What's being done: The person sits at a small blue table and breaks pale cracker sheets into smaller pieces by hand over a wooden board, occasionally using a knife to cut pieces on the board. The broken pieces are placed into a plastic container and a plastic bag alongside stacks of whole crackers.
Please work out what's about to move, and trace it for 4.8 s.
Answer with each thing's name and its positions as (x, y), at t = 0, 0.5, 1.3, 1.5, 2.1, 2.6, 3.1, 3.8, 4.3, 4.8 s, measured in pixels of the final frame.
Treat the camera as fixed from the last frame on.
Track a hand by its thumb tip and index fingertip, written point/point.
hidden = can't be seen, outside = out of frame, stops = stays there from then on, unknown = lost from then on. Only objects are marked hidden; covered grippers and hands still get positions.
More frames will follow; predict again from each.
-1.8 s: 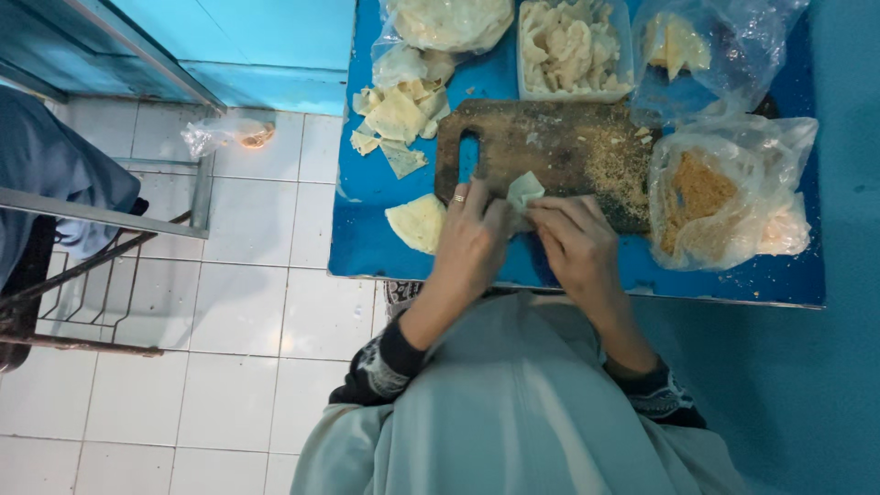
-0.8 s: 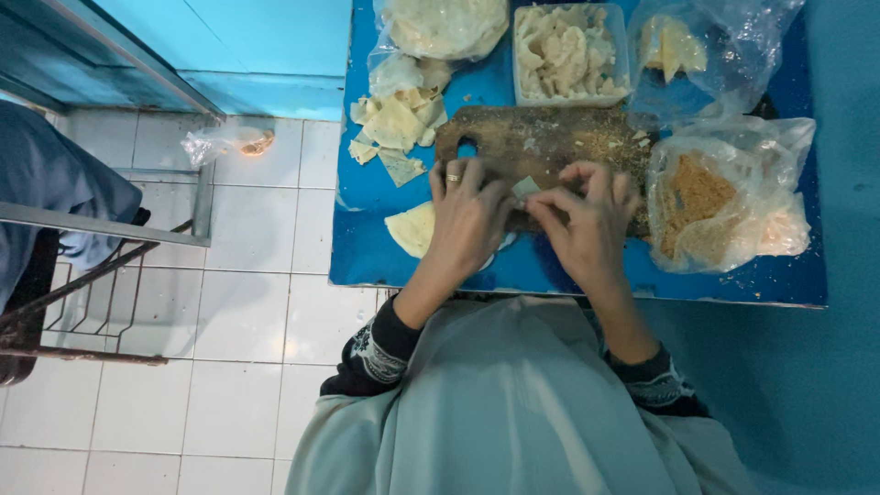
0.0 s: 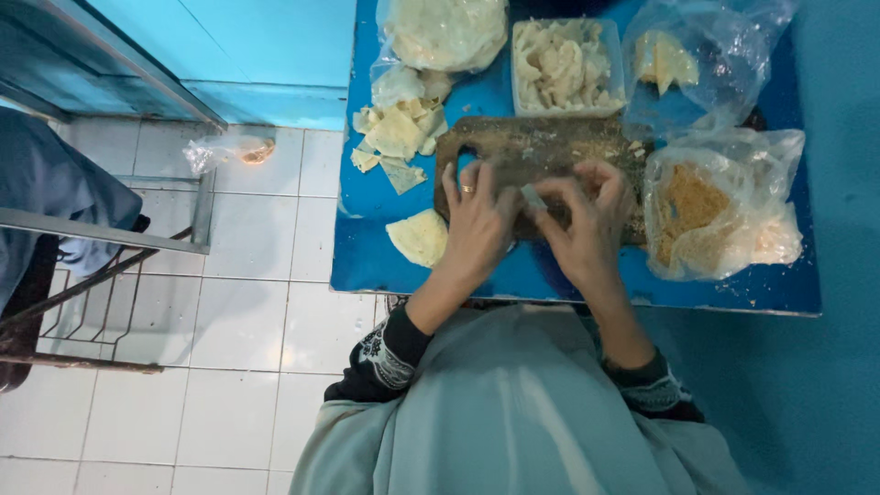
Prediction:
small rolled pale wrapper: (531, 201) (522, 193) (521, 187) (509, 214) (517, 226) (513, 232) (504, 229) (508, 230) (495, 224) (511, 215)
left hand: (513, 207)/(513, 193) (502, 201)/(514, 153) (473, 210)/(466, 174) (510, 226)/(507, 197) (503, 225)/(510, 215) (509, 240)/(511, 228) (503, 234)/(504, 223) (504, 239)/(504, 227) (492, 233)/(495, 218) (509, 222)/(508, 198)
right hand: (532, 206)/(540, 190) (535, 195)/(534, 186) (519, 195)/(533, 182) (512, 223)/(519, 206) (542, 218)/(529, 213) (522, 233)/(534, 215) (528, 227)/(535, 210) (531, 224)/(534, 209) (790, 220)/(804, 214) (767, 201)/(785, 180)

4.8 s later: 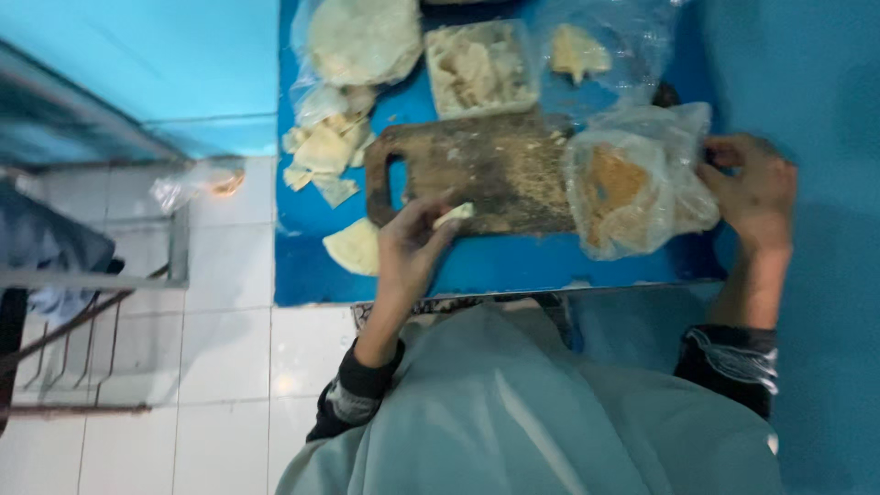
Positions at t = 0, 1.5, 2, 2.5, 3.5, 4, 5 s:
small rolled pale wrapper: (455, 214) (455, 209) (457, 207) (457, 207) (448, 205) (459, 218) (502, 247)
brown-handled knife: (665, 95) (536, 222) (504, 234) (509, 235) (507, 258) (755, 166) (701, 153)
left hand: (455, 222)/(450, 199) (454, 220)/(452, 210) (457, 219)/(454, 209) (459, 218)/(455, 206) (449, 218)/(446, 206) (450, 218)/(449, 202) (495, 235)/(498, 226)
right hand: (701, 167)/(713, 145) (578, 267)/(584, 232) (534, 280)/(549, 237) (546, 278)/(548, 247) (548, 305)/(538, 266) (749, 213)/(772, 186) (733, 131)/(749, 96)

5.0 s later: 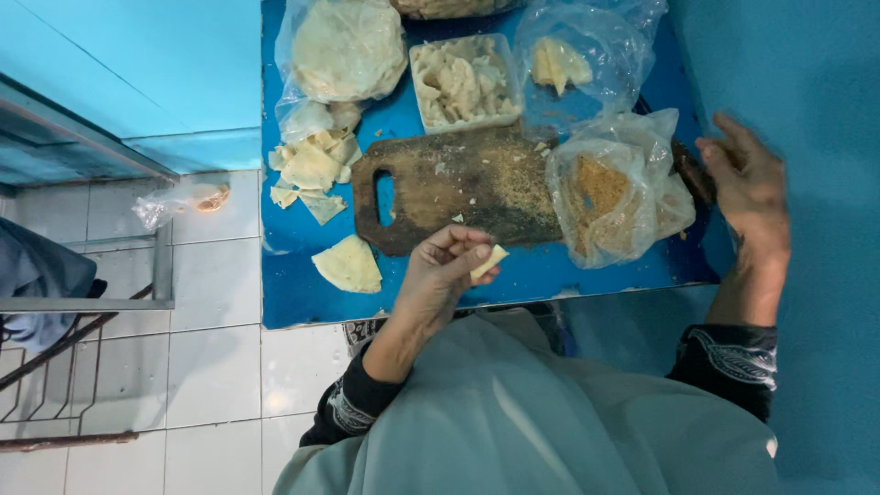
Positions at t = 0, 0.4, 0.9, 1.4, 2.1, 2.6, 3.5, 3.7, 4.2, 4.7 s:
stack of wedge-shaped pale sheets: (348, 264) (348, 264) (348, 264) (366, 259) (487, 178) (469, 205) (476, 218) (479, 221) (445, 228) (442, 228)
left hand: (482, 250)/(484, 240) (498, 257)/(481, 234) (396, 241)/(375, 227) (364, 249)/(349, 242) (364, 230)/(352, 221) (422, 236)/(414, 214) (446, 250)/(448, 232) (448, 251)/(431, 221) (443, 249)/(449, 238) (458, 254)/(442, 237)
right hand: (710, 147)/(724, 113) (516, 272)/(497, 220) (482, 64)/(484, 37) outside (502, 166)/(484, 117) (484, 192)/(479, 149) (513, 213)/(510, 201) (508, 216)/(508, 202) (460, 242)/(466, 220) (471, 226)/(467, 220)

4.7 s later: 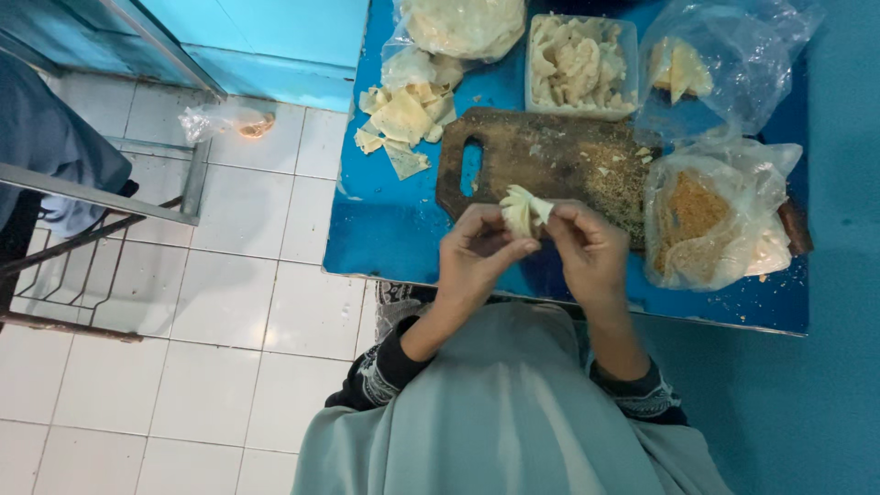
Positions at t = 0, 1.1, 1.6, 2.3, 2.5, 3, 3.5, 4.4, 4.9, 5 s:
stack of wedge-shaped pale sheets: (520, 213) (485, 216) (506, 215) (480, 218) (483, 216) (492, 215) (496, 216) (428, 209) stops
thin translucent wedge sheet: (542, 210) (531, 157) stops
thin pale wedge sheet: hidden hidden hidden (577, 176) (526, 176) (539, 171) stops
left hand: (527, 243)/(514, 222) (469, 215)/(474, 211) (510, 237)/(502, 226) (469, 219)/(476, 218) (466, 217)/(475, 213) (488, 232)/(497, 224) (507, 241)/(502, 226) (418, 221)/(415, 193) (533, 227)/(524, 195) (533, 226)/(523, 196)
right hand: (546, 218)/(542, 210) (555, 196)/(558, 161) (532, 229)/(531, 220) (593, 173)/(593, 165) (530, 210)/(530, 201) (514, 225)/(516, 210) (514, 238)/(516, 228) (534, 216)/(533, 206) (598, 137)/(602, 102) (588, 131)/(592, 98)

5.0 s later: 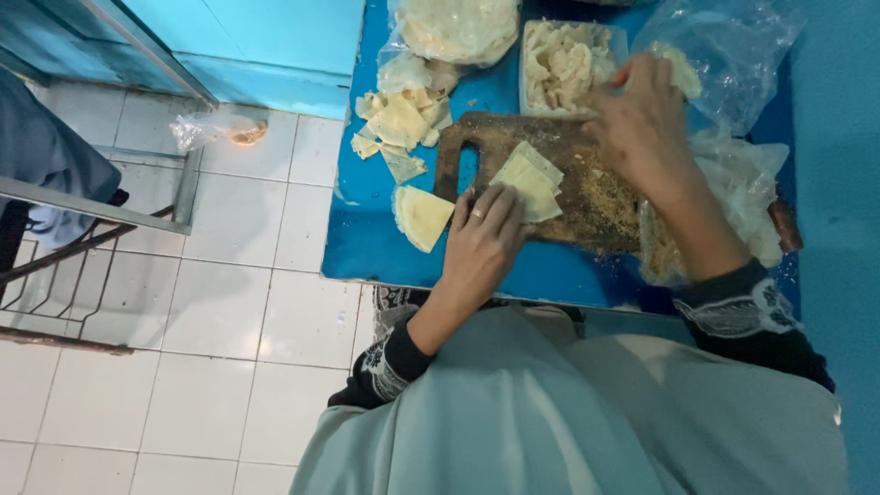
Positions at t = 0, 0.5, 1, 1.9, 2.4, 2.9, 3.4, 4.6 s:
left hand: (529, 228)/(518, 198) (532, 231)/(521, 199) (534, 239)/(521, 204) (532, 238)/(518, 207) (529, 228)/(517, 199) (506, 222)/(510, 199) (494, 215)/(479, 203) (519, 216)/(524, 195)
right hand: (581, 133)/(584, 101) (588, 124)/(596, 110) (543, 183)/(536, 168) (572, 159)/(526, 152) (531, 143)/(566, 78) (686, 188)/(679, 163) (694, 241)/(685, 215) (553, 210)/(565, 204)

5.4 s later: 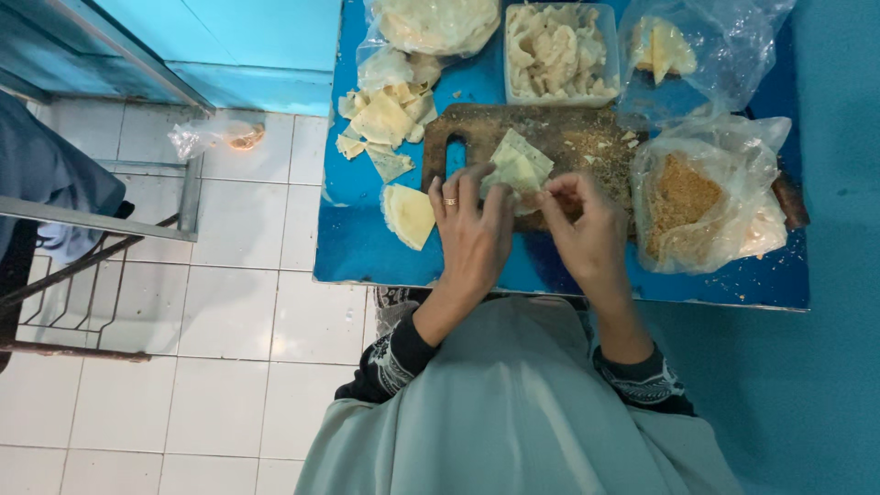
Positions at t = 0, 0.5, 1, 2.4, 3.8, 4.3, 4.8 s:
pale yellow wrapper sheet: (520, 190) (515, 193) (511, 184) (517, 185) outside hidden hidden
left hand: (509, 201)/(502, 188) (497, 213)/(497, 202) (497, 187)/(489, 172) (503, 174)/(497, 159) (520, 207)/(508, 200) (480, 190)/(466, 179) (486, 198)/(479, 196)
right hand: (541, 195)/(548, 189) (522, 225)/(521, 193) (516, 186)/(532, 176) (525, 174)/(538, 165) outside outside (693, 206)/(686, 175)

